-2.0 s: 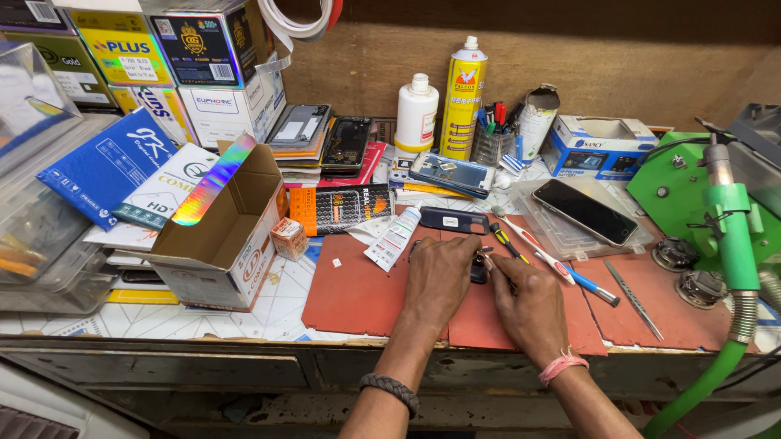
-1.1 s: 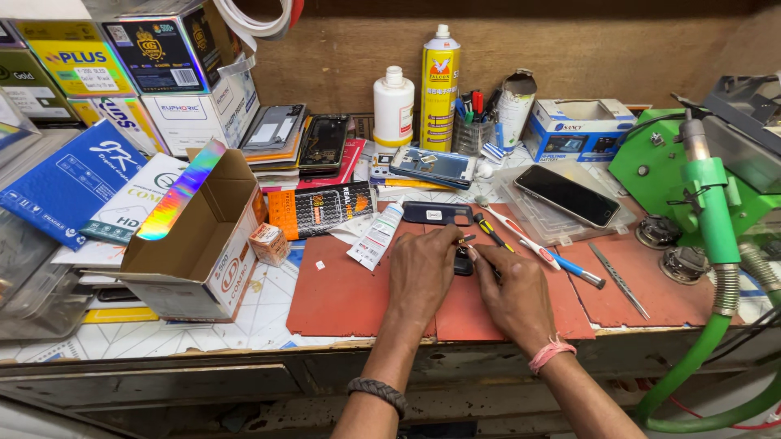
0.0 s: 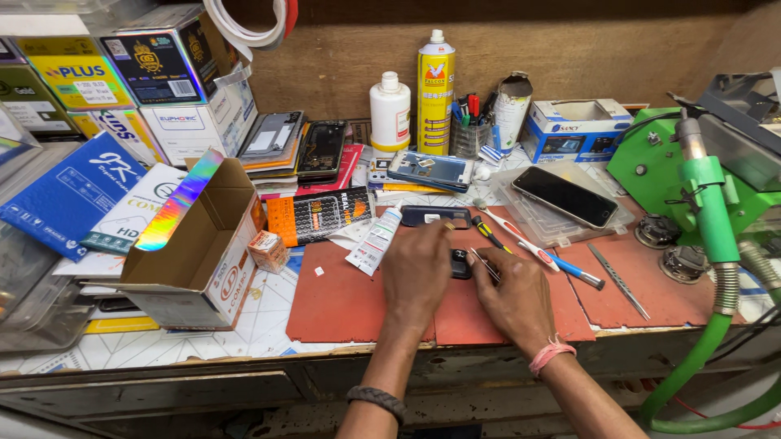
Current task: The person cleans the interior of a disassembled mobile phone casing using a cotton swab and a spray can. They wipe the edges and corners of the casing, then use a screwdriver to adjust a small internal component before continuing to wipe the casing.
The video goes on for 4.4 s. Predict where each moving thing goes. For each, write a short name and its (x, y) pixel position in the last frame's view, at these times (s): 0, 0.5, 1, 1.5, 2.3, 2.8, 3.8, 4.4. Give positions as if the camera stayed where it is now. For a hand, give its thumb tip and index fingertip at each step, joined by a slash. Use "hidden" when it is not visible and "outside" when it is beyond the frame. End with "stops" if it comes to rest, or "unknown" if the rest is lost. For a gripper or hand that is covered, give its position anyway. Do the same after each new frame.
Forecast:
navy phone back cover: (436, 217) (436, 217) (436, 217) (436, 217) (438, 215) (450, 226) (436, 227) (421, 227)
white and red toothbrush: (521, 240) (521, 240) (521, 240) (521, 240) (521, 240) (503, 235) (509, 222) (463, 242)
red phone battery: hidden (392, 227) (404, 240) (413, 230) hidden hidden hidden hidden
metal tweezers: (486, 265) (501, 246) hidden hidden (496, 256) stops
left hand: (444, 230)/(444, 223) (390, 227)/(379, 215) (410, 231)/(408, 233) (408, 237)/(409, 212) (439, 240)/(451, 222) (446, 244)/(438, 234) (435, 225)/(426, 209) (418, 219)/(419, 210)
right hand: (473, 258)/(478, 254) (501, 256)/(497, 231) (480, 258)/(477, 241) (474, 261)/(471, 249) (509, 253)/(513, 235) (512, 257)/(518, 241) (502, 236)/(508, 231) (472, 253)/(476, 245)

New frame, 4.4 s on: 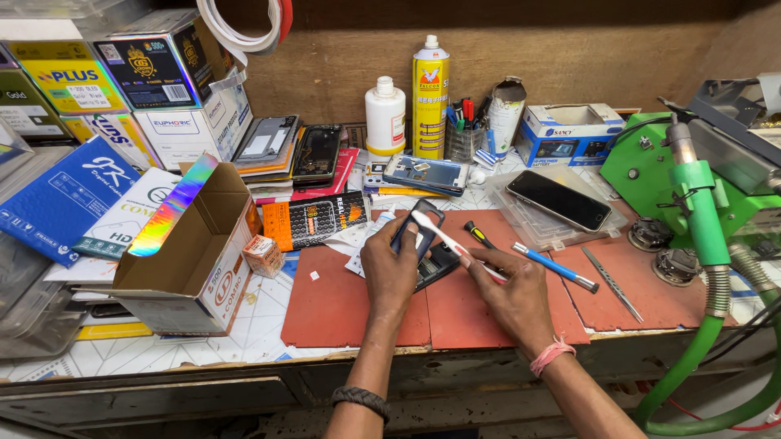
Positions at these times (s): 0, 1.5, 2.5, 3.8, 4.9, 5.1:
navy phone back cover: (416, 232) (416, 227) (418, 219) (463, 243) (468, 235) (467, 235)
white and red toothbrush: (458, 248) (472, 241) (461, 236) (522, 221) (547, 232) (540, 246)
left hand: (414, 224)/(415, 215) (414, 222)/(413, 215) (413, 218)/(410, 199) (462, 244)/(449, 238) (463, 235)/(461, 226) (471, 230)/(460, 221)
right hand: (468, 258)/(471, 249) (479, 254)/(482, 252) (473, 256)/(471, 239) (521, 244)/(523, 240) (533, 251)/(537, 248) (518, 261)/(529, 258)

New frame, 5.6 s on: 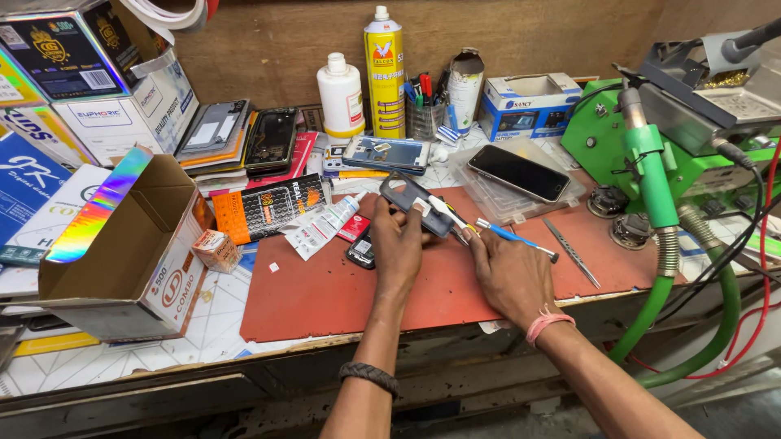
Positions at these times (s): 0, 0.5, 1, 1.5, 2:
navy phone back cover: (416, 205) (413, 200) (446, 218) (443, 210) (460, 225)
left hand: (417, 207)/(407, 191) (413, 200)/(401, 180) (444, 220)/(435, 199) (421, 198)/(442, 194) (458, 229)/(451, 223)
right hand: (470, 234)/(482, 245) (471, 233)/(482, 246) (472, 233)/(478, 238) (466, 239)/(482, 261) (472, 233)/(485, 255)

